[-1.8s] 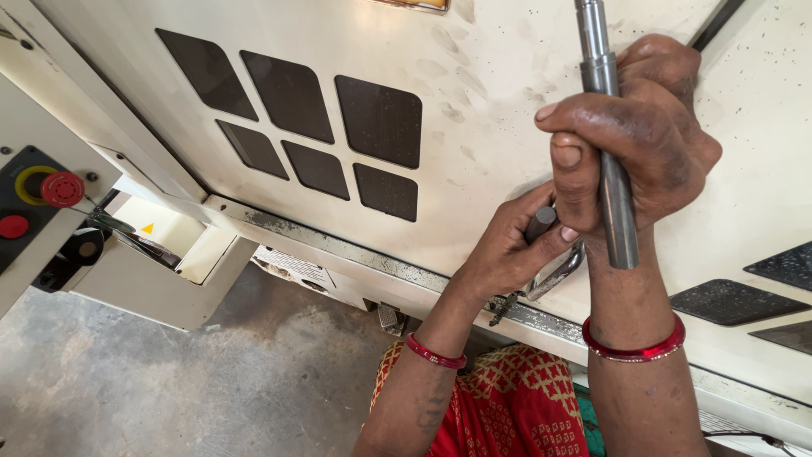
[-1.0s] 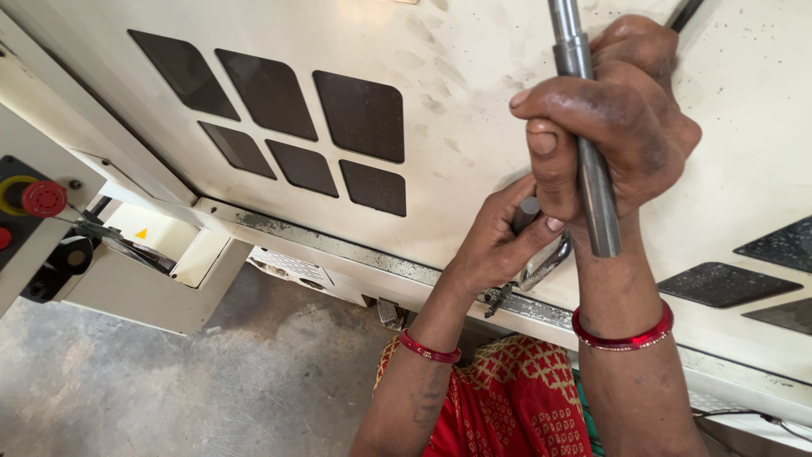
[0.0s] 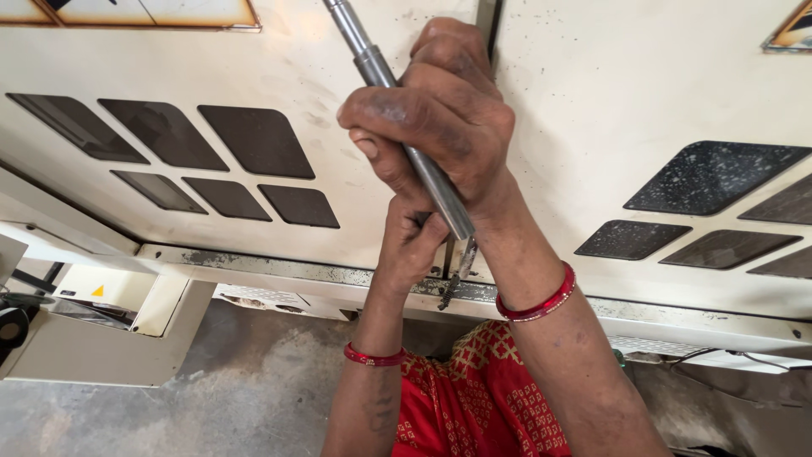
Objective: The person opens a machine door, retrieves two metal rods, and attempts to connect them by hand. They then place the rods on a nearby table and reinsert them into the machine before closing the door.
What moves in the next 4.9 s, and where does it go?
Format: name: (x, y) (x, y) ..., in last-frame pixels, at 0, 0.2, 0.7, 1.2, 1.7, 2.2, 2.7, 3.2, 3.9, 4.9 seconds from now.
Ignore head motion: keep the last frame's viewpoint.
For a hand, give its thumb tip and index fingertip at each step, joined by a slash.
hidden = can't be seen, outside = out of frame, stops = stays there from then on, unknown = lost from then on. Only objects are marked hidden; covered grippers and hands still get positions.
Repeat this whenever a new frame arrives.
cream sliding machine door: (254, 146) (257, 148) (255, 148) (254, 148) (255, 148) (257, 148) (254, 148) (259, 148) (227, 144) (57, 181)
cream sliding machine door: (685, 171) (689, 170) (678, 168) (685, 168) (681, 168) (680, 168) (680, 166) (696, 165) (721, 180) (762, 261)
stepped steel rod: (401, 117) (398, 119) (398, 119) (397, 119) (399, 118) (401, 119) (399, 117) (403, 118) (515, 258) (657, 341)
plain steel rod: (420, 221) (419, 222) (418, 222) (417, 222) (418, 222) (422, 222) (419, 221) (422, 225) (389, 214) (104, 249)
left hand: (445, 214)/(458, 222) (443, 217)/(459, 224) (445, 217)/(458, 227) (445, 217)/(461, 224) (445, 219)/(460, 229) (448, 217)/(460, 231) (444, 217)/(461, 230) (454, 219)/(465, 220) (418, 221)/(414, 218) (60, 209)/(89, 221)
right hand: (347, 145)/(348, 124) (340, 143)/(345, 123) (341, 148)/(343, 127) (338, 148)/(344, 126) (340, 148)/(345, 126) (345, 148)/(349, 127) (343, 146)/(347, 126) (351, 159)/(353, 132) (472, 263)/(479, 243) (642, 320)/(634, 312)

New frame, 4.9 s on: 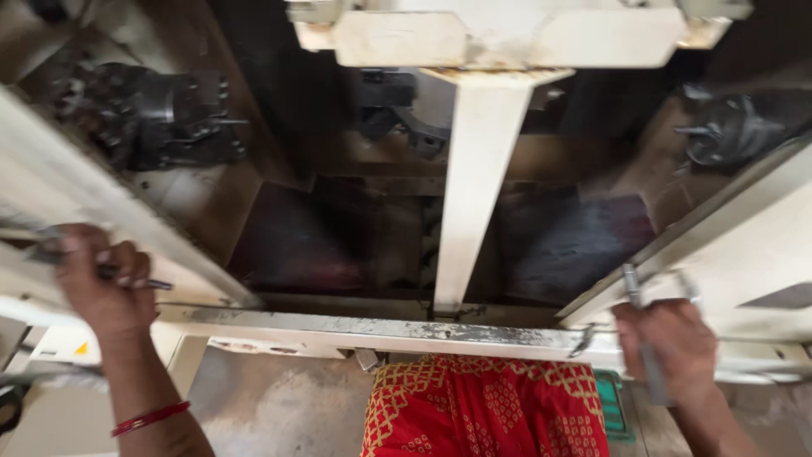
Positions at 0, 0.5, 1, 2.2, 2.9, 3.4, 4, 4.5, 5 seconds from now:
cream sliding machine door: (63, 209) (50, 220) (54, 190) stops
cream sliding machine door: (736, 254) (784, 304) hidden hidden hidden hidden hidden hidden hidden
stepped steel rod: (644, 336) outside (410, 340) (342, 216) (236, 83) hidden hidden (206, 86) (206, 86)
plain steel rod: (108, 272) (56, 260) (196, 275) (286, 279) (278, 255) (268, 241) (262, 238) (259, 241) (349, 282)
machined steel rod: (228, 122) (228, 122) (228, 122) hidden (250, 234) (233, 219) (225, 215) (231, 225) (298, 272)
left hand: (66, 235)/(94, 246) outside/(9, 228) (195, 256)/(212, 260) (295, 278)/(300, 258) (284, 263)/(278, 234) (271, 250)/(261, 221) (265, 244)/(254, 218) (263, 248)/(252, 222) (329, 267)/(315, 249)
right hand: (629, 317)/(620, 309) outside/(808, 308) (406, 345)/(392, 324) (334, 221)/(344, 193) (238, 87)/(266, 71) (202, 95)/(227, 75) (194, 67)/(223, 51) (217, 77)/(259, 70) (382, 308)/(372, 276)

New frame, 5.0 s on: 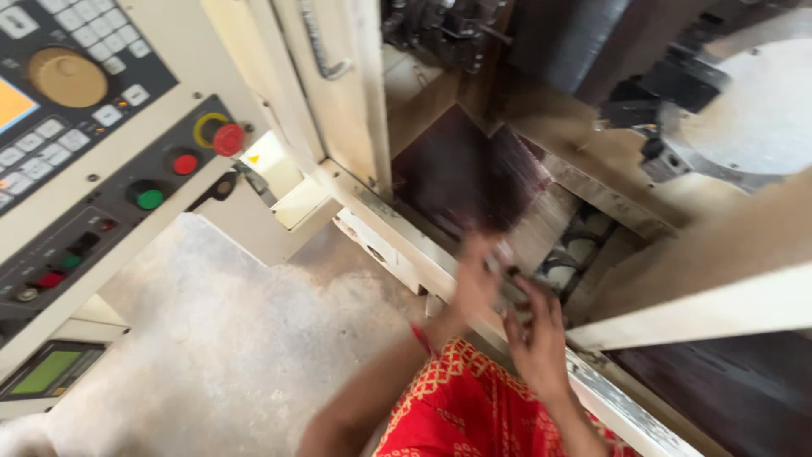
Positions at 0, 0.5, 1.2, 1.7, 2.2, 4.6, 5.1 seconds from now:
plain steel rod: (505, 279) outside outside outside outside hidden hidden
machined steel rod: (497, 255) outside outside (746, 432) (683, 446) outside outside
machined steel rod: hidden outside outside (769, 452) outside outside outside
left hand: (500, 256)/(503, 234) outside outside (695, 401)/(690, 394) (644, 415)/(658, 400) outside/(687, 452) outside/(686, 450)
right hand: (514, 319)/(524, 287) outside outside outside outside unknown

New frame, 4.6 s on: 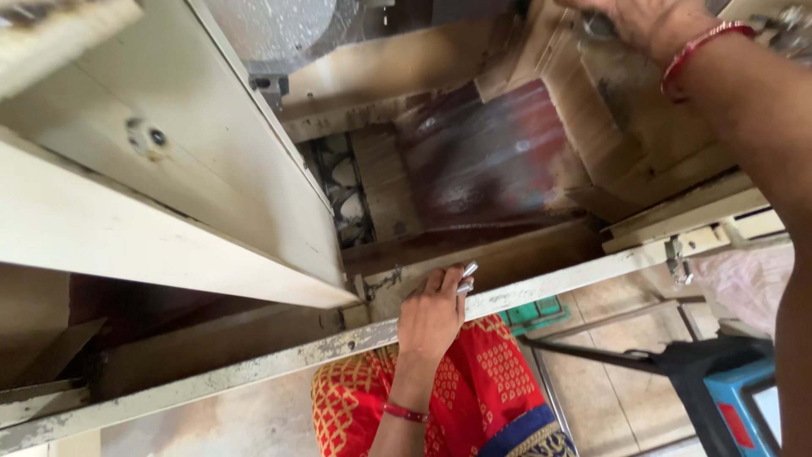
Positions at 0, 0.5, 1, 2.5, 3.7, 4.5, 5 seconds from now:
cream sliding machine door: (710, 218) (710, 218) (710, 218) (710, 218) (576, 240) (492, 251) (446, 256)
machined steel rod: (462, 288) (457, 291) (465, 281) (462, 294) (415, 330) outside outside
machined steel rod: (466, 273) (461, 276) (470, 269) (466, 281) (422, 311) outside outside
left hand: (461, 291)/(457, 274) (457, 290)/(452, 277) (464, 287)/(460, 272) (459, 298)/(454, 286) (428, 318)/(423, 307) outside outside

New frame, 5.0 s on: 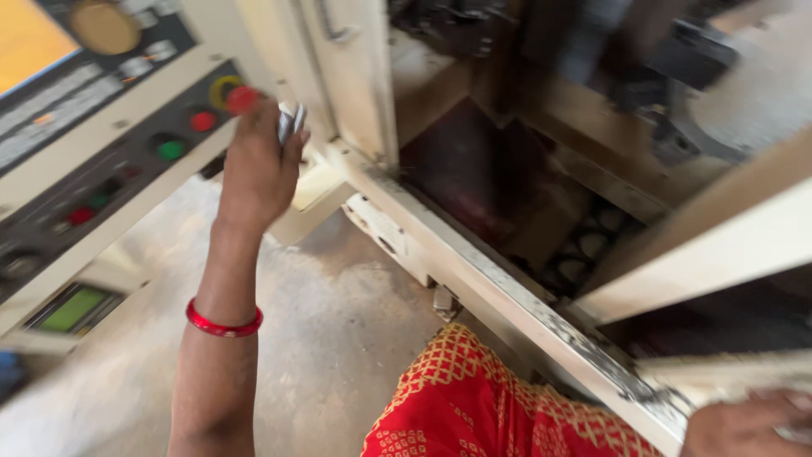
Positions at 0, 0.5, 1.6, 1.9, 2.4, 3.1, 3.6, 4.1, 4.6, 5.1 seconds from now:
cream sliding machine door: (355, 70) (406, 49) (667, 141) (714, 137) (652, 259) (652, 259) (652, 259) (652, 259) hidden hidden
cream sliding machine door: (742, 381) outside outside outside outside stops
machined steel rod: (284, 127) (405, 29) (806, 299) outside (637, 390) (628, 413) (636, 415) (625, 410) (618, 402) (605, 398)
machined steel rod: (298, 122) (416, 55) outside outside (646, 401) outside outside outside outside outside
left hand: (299, 126)/(282, 111) (429, 8)/(424, 21) outside outside (664, 368)/(669, 386) (647, 391)/(652, 413) (651, 404)/(656, 419) (640, 398)/(643, 408) (632, 392)/(636, 401) (620, 388)/(624, 397)
right hand: (783, 400)/outside outside (773, 350)/outside (689, 331)/(800, 338) (633, 418)/(626, 398) outside outside outside outside outside

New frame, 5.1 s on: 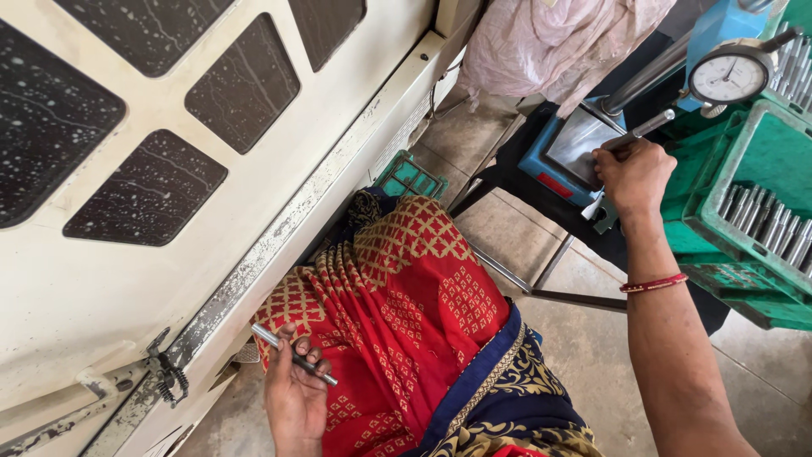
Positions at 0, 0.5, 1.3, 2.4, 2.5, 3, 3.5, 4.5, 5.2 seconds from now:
machined steel rod: (294, 354) (293, 358) (294, 359) (568, 174) (612, 152) (617, 155) (629, 138) (633, 125) (695, 177)
machined steel rod: (632, 136) (634, 128) (629, 123) (363, 331) (359, 335) stops
left hand: (280, 342)/(291, 330) (280, 346)/(290, 334) (286, 345)/(295, 333) (348, 307)/(366, 294) (342, 311)/(358, 301) (341, 314)/(353, 307) (341, 316)/(351, 312) (339, 319)/(349, 316) (340, 320)/(353, 302)
right hand: (601, 151)/(604, 152) (600, 144)/(604, 147) (646, 139)/(656, 126) (544, 192)/(542, 182) (581, 170)/(587, 160) (586, 166)/(595, 162) (595, 152)/(605, 148) (595, 141)/(614, 135) (690, 167)/(674, 166)

